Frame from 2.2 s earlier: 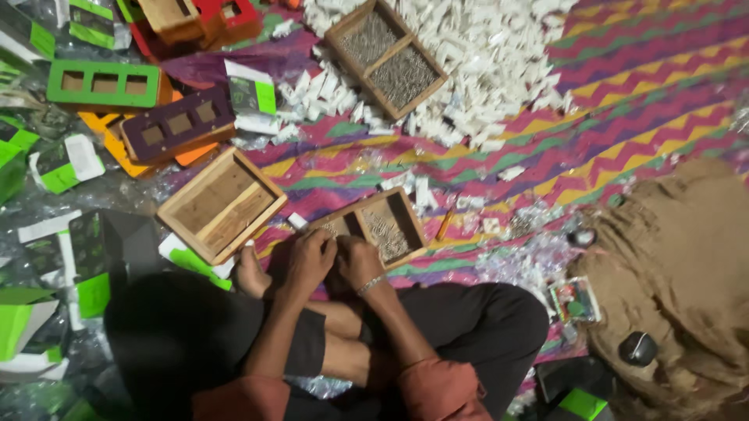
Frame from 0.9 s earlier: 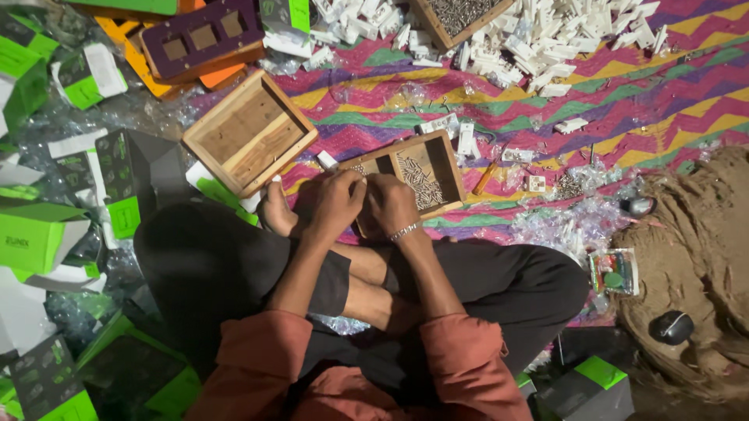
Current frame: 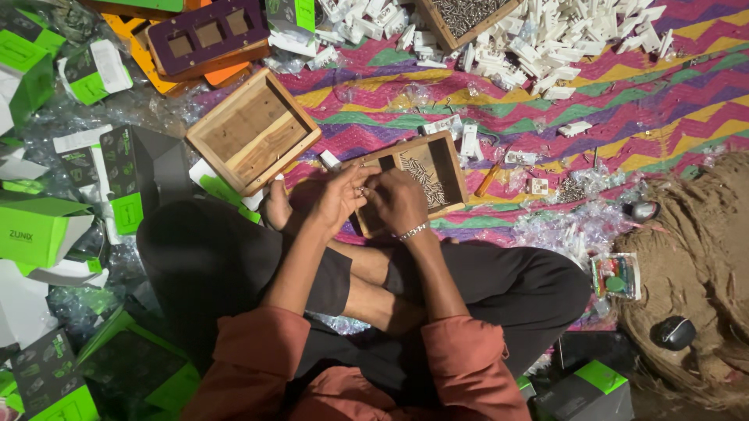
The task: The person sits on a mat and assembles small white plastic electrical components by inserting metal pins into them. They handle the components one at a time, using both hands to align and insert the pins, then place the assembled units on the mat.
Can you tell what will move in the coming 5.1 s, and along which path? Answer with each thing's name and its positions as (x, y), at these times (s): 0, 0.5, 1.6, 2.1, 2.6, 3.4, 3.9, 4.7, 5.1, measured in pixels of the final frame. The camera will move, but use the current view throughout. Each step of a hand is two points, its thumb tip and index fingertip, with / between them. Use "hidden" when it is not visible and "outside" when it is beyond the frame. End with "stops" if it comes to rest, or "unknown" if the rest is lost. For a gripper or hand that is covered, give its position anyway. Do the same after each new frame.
left hand: (354, 164)/(376, 171) (368, 178)/(367, 179) (362, 178)/(360, 179) (360, 179)/(360, 178) (365, 176)/(364, 187) (353, 168)/(366, 168) (371, 183)/(375, 186) stops
right hand: (368, 193)/(376, 188) (383, 189)/(380, 169) (386, 182)/(380, 174) (383, 190)/(383, 183) (392, 172)/(398, 165) (372, 182)/(376, 177) (380, 178)/(379, 172) (376, 182)/(372, 172) (379, 186)/(379, 175)

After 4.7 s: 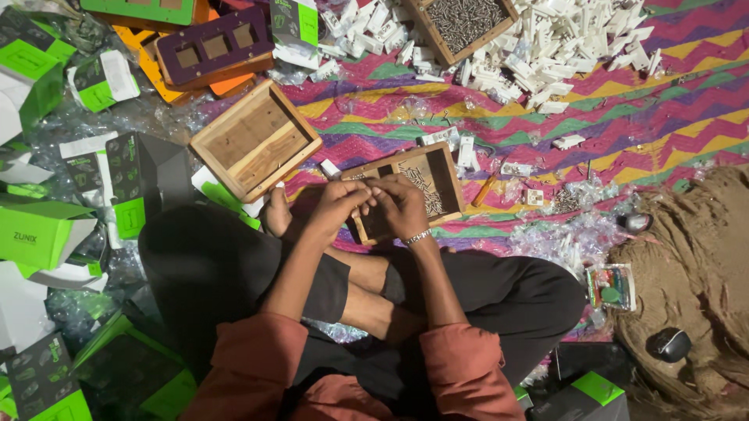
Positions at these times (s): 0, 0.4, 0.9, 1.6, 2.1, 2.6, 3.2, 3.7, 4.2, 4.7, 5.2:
left hand: (367, 193)/(373, 197) (368, 191)/(374, 196) (371, 195)/(368, 197) (365, 193)/(361, 192) (356, 175)/(367, 186) (357, 179)/(370, 177) (369, 192)/(375, 195) (364, 191)/(371, 194) (367, 192)/(366, 195) stops
right hand: (375, 191)/(371, 181) (377, 195)/(378, 184) (382, 205)/(377, 191) (391, 193)/(387, 185) (408, 183)/(421, 165) (371, 195)/(372, 189) (378, 189)/(376, 181) (375, 190)/(373, 185) (378, 189)/(378, 187) (375, 203)/(374, 187) (375, 202)/(375, 191)

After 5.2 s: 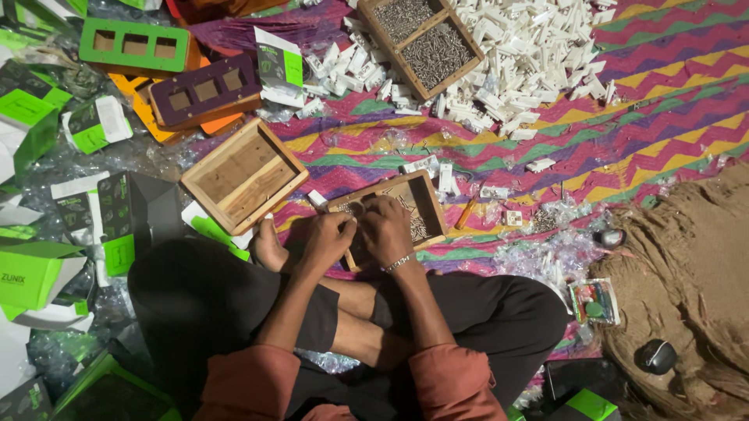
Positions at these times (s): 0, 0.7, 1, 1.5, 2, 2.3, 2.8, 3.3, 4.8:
left hand: (355, 219)/(351, 222) (348, 223)/(354, 205) (352, 219)/(356, 206) (351, 212)/(354, 213) (351, 211)/(350, 223) (348, 210)/(355, 205) (350, 207)/(354, 208) (359, 217)/(359, 217) (356, 220)/(353, 222)
right hand: (363, 229)/(362, 218) (349, 235)/(347, 218) (353, 228)/(354, 213) (355, 223)/(358, 214) (369, 220)/(375, 217) (380, 215)/(384, 212) (376, 215)/(376, 212) (366, 224)/(367, 218) (364, 232)/(362, 221)

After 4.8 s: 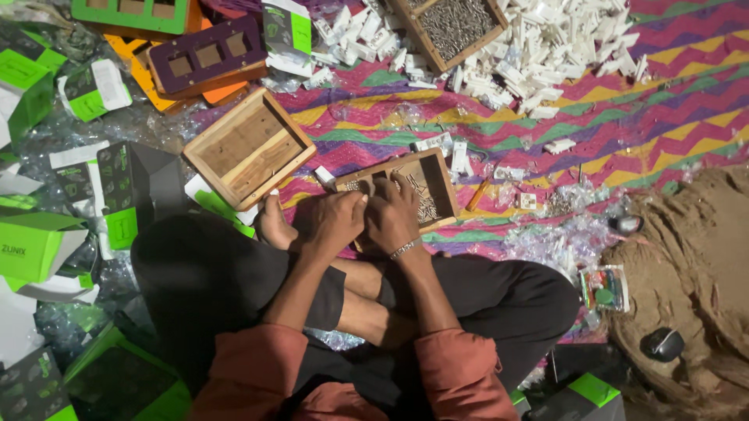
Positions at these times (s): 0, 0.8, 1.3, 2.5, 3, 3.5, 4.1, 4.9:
left hand: (363, 198)/(360, 201) (357, 196)/(355, 201) (354, 192)/(351, 199) (384, 230)/(384, 230) (381, 227)/(379, 229) (379, 224)/(375, 224) (416, 205)/(412, 202) (400, 202)/(402, 194)
right hand: (371, 211)/(369, 199) (371, 208)/(372, 195) (364, 206)/(366, 194) (491, 410)/(488, 399) outside outside outside outside

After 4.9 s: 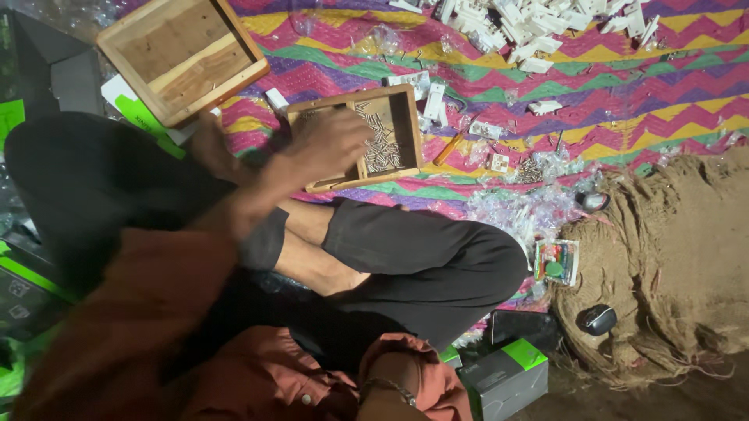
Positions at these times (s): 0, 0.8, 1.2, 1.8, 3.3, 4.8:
two-compartment wooden tray of metal pins: (355, 138) (377, 150) (388, 159) (398, 164) (385, 163) (381, 163)
small white plastic component: (276, 99) (296, 113) (304, 118) (316, 116) (295, 80) (301, 108)
left hand: (366, 148)/(368, 139) (326, 154)/(312, 123) (302, 129)/(313, 109) (308, 124)/(317, 109) (300, 93)/(304, 89) (308, 117)/(308, 103)
right hand: (358, 413)/(374, 406) (415, 149)/(440, 120) (433, 164)/(449, 143) (429, 159)/(450, 142) (415, 156)/(439, 138) (412, 156)/(438, 142)

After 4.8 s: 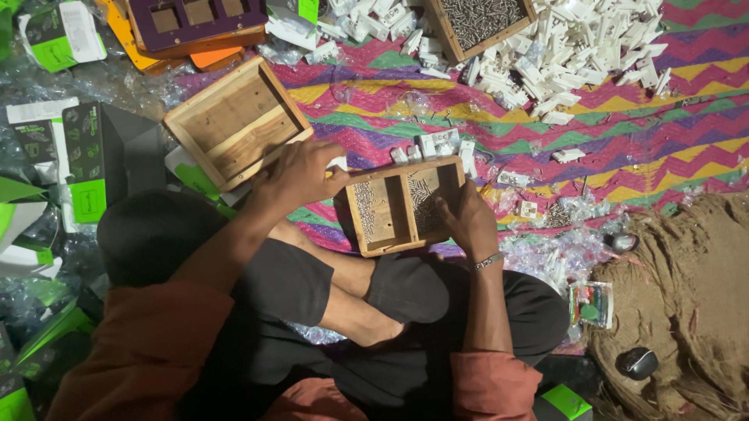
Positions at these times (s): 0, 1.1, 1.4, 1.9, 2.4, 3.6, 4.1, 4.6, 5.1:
small white plastic component: (337, 164) (337, 164) (339, 163) (341, 152) (340, 146) (338, 156) (336, 159) stops
left hand: (341, 169)/(340, 156) (339, 171)/(336, 157) (340, 170)/(340, 153) (337, 156)/(332, 151) (344, 152)/(342, 138) (335, 159)/(334, 147) stops

